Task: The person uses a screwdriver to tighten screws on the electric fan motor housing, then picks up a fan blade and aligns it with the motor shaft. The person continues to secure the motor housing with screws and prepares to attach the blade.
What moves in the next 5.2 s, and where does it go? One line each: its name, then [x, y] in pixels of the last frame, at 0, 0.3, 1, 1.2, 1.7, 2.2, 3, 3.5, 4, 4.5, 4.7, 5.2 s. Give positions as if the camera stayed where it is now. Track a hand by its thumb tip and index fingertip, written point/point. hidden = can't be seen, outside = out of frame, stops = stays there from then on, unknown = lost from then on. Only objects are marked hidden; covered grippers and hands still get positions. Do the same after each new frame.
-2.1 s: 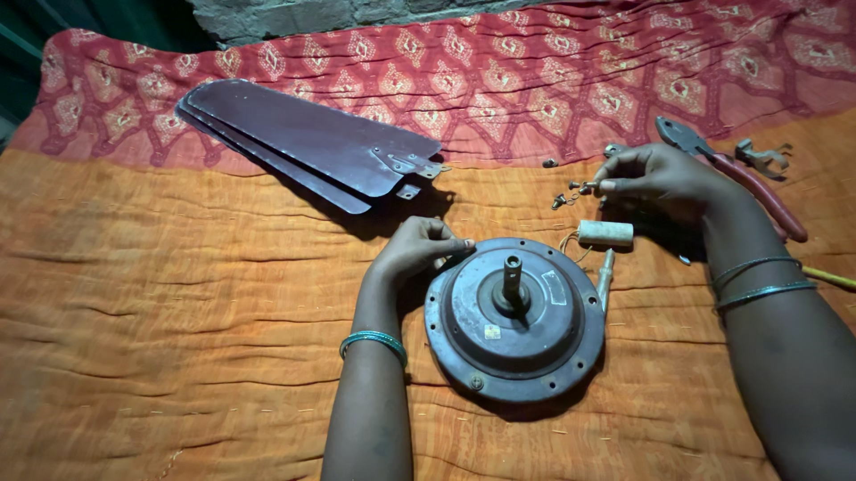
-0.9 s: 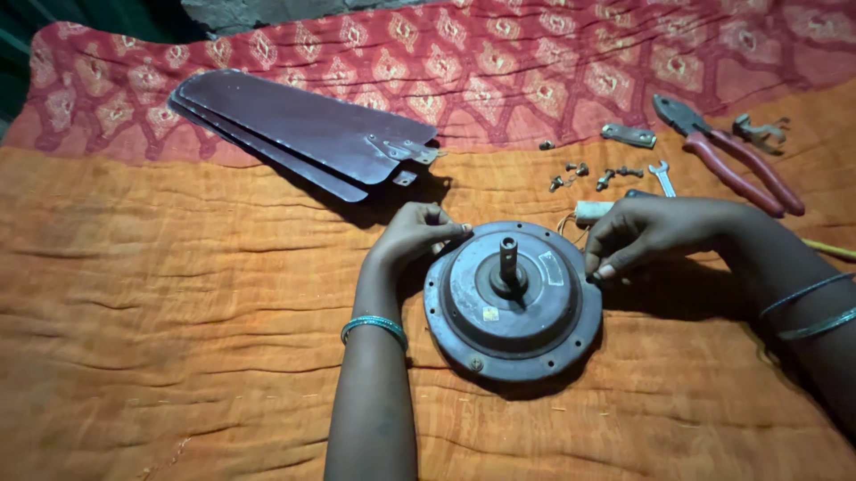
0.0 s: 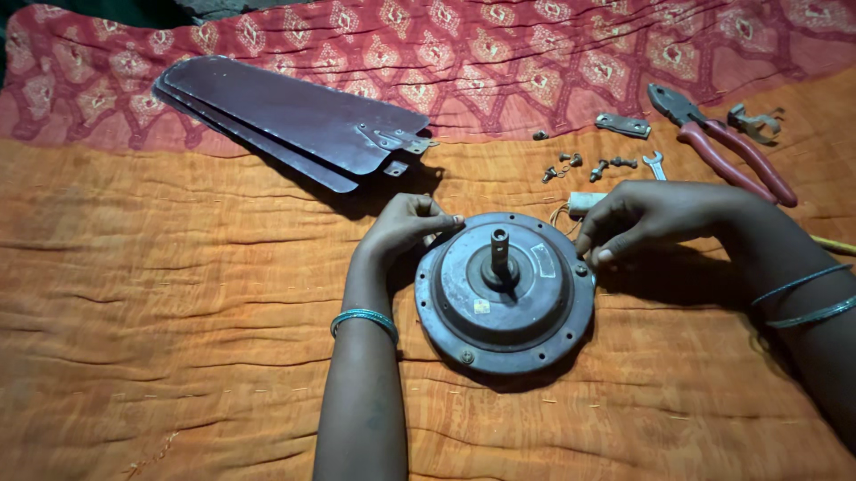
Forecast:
right hand: [596, 264]/[579, 261] [589, 273]/[581, 266] [589, 278]/[573, 263] [589, 275]/[574, 267] [593, 278]/[581, 270] [586, 282]/[592, 273] [595, 282]/[587, 275] [589, 287]/[588, 273] [594, 289]/[611, 277] [594, 290]/[592, 273] [597, 286]/[606, 268] [586, 286]/[596, 272]

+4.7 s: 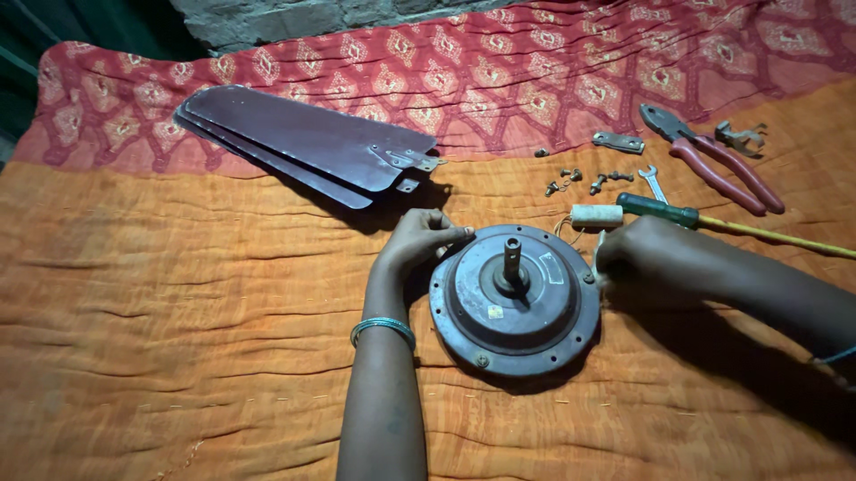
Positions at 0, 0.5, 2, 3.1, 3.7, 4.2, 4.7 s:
right hand: [602, 290]/[609, 273] [590, 290]/[600, 277] [590, 286]/[583, 275] [593, 288]/[601, 275] [598, 288]/[583, 277] [606, 285]/[598, 275] [678, 185]/[680, 158]

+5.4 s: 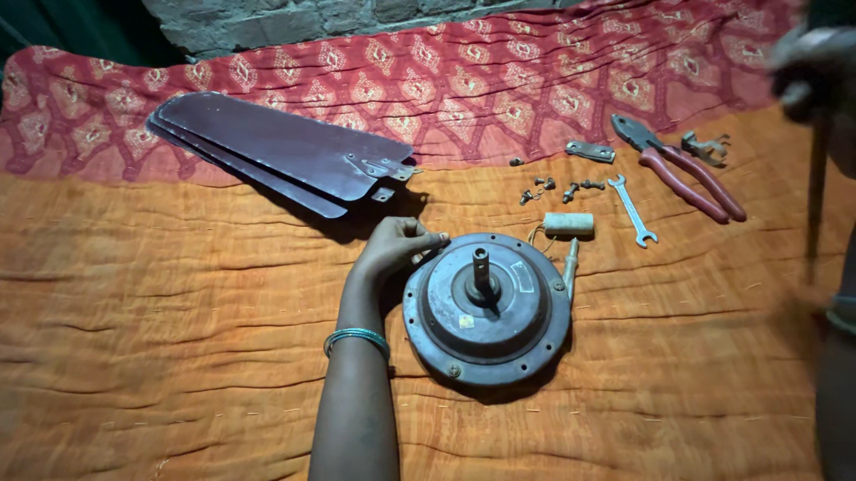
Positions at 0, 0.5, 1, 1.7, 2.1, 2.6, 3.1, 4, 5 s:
green-handled yellow screwdriver: [821, 134] [675, 171] [657, 172] [643, 178] [644, 178] [605, 174] [617, 179] [618, 182] [577, 218]
left hand: [445, 237]/[431, 246] [444, 237]/[432, 246] [445, 237]/[433, 246] [444, 238]/[432, 246] [445, 239]/[431, 246] [449, 236]/[433, 246] [447, 231]/[436, 244] [599, 235]/[596, 228] [471, 251]/[468, 238]
right hand: [772, 52]/[770, 71] [824, 32]/[753, 107] [761, 30]/[726, 110] [747, 39]/[716, 112] [744, 34]/[714, 110] [626, 29]/[628, 81] [639, 44]/[639, 86] [614, 57]/[618, 91] [599, 48]/[600, 110]

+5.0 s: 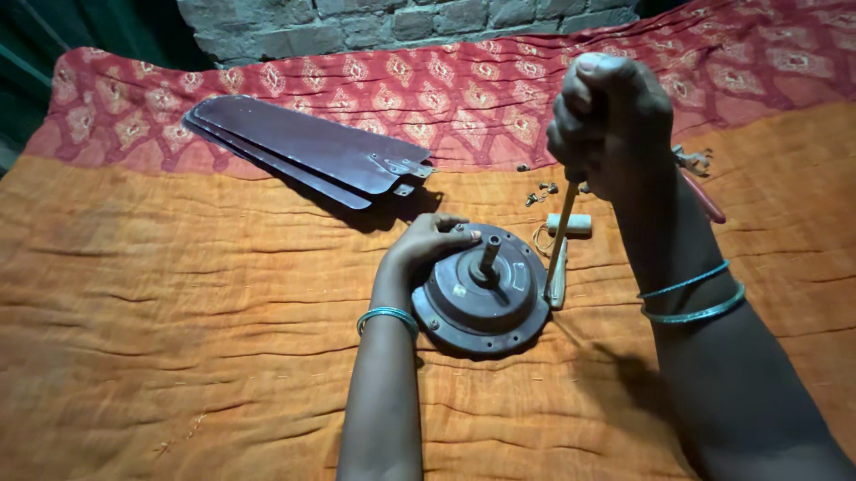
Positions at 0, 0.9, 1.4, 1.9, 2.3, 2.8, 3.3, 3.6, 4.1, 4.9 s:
green-handled yellow screwdriver: [572, 191] [608, 199] [615, 202] [619, 193] [619, 204] [603, 210] [607, 178] [656, 159] [640, 172] [641, 181]
left hand: [475, 237]/[471, 226] [467, 231]/[469, 229] [466, 236]/[466, 226] [466, 235]/[466, 226] [462, 231]/[467, 226] [463, 235]/[465, 229] [458, 234]/[460, 225] [459, 232]/[459, 229] [455, 233]/[452, 231] [451, 230]/[449, 233]
right hand: [593, 61]/[593, 110] [684, 77]/[644, 114] [723, 68]/[719, 114] [710, 66]/[696, 96] [709, 89]/[688, 117] [663, 88]/[643, 102] [694, 26]/[658, 46] [733, 5]/[696, 40] [739, 53]/[689, 119] [740, 44]/[710, 125]

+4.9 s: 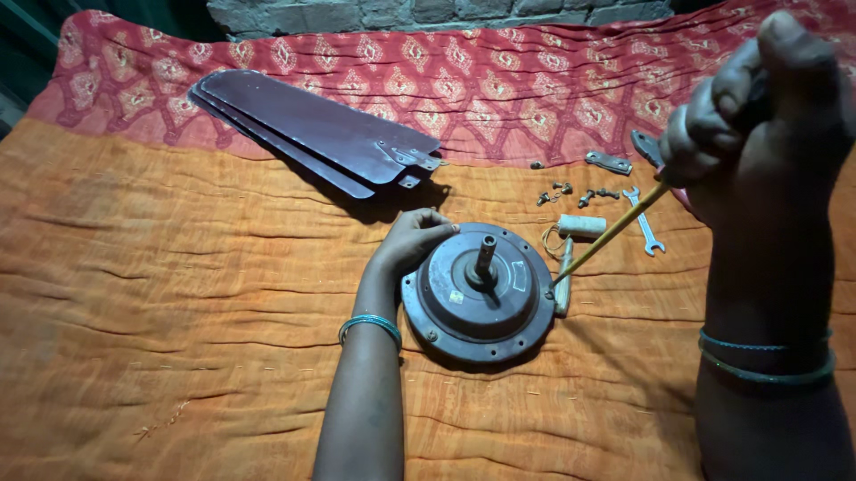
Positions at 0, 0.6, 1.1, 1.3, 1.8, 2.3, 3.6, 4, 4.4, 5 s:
green-handled yellow screwdriver: [657, 192] [647, 187] [663, 190] [663, 188] [663, 189] [658, 193] [650, 202] [624, 183] [677, 205] [693, 203]
right hand: [783, 45]/[740, 136] [759, 52]/[710, 89] [792, 40]/[732, 116] [788, 42]/[729, 121] [785, 46]/[723, 121] [780, 52]/[719, 126] [816, 91]/[733, 116] [732, 19]/[703, 107] [799, 59]/[768, 129] [826, 38]/[763, 100]

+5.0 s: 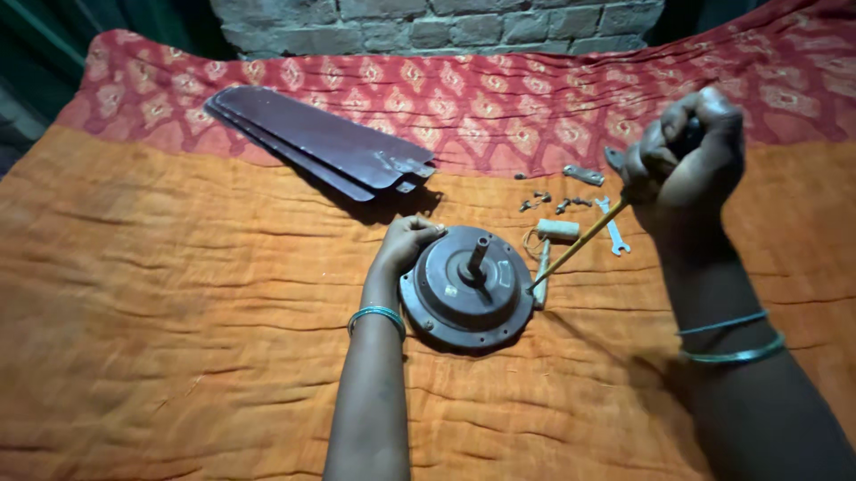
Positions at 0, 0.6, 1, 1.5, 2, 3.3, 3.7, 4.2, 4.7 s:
green-handled yellow screwdriver: [618, 208] [659, 182] [660, 206] [655, 206] [664, 201] [655, 204] stops
white cylindrical capacitor with wires: [558, 231] [558, 231] [558, 231] [550, 231] [589, 231] [615, 253] [624, 255] [634, 258] [634, 258]
left hand: [441, 230]/[439, 233] [439, 231]/[429, 241] [440, 233]/[429, 240] [439, 233]/[429, 239] [437, 234]/[428, 239] [423, 218]/[419, 230] [424, 219]/[420, 231] [401, 204]/[404, 209] [379, 200]/[388, 201]
right hand: [713, 91]/[676, 134] [585, 205]/[599, 203] [578, 220]/[586, 220] [552, 242]/[556, 218] [596, 253]/[586, 232] [582, 257]/[573, 237] [603, 237]/[591, 216] [518, 233]/[517, 218] [496, 237]/[495, 231]

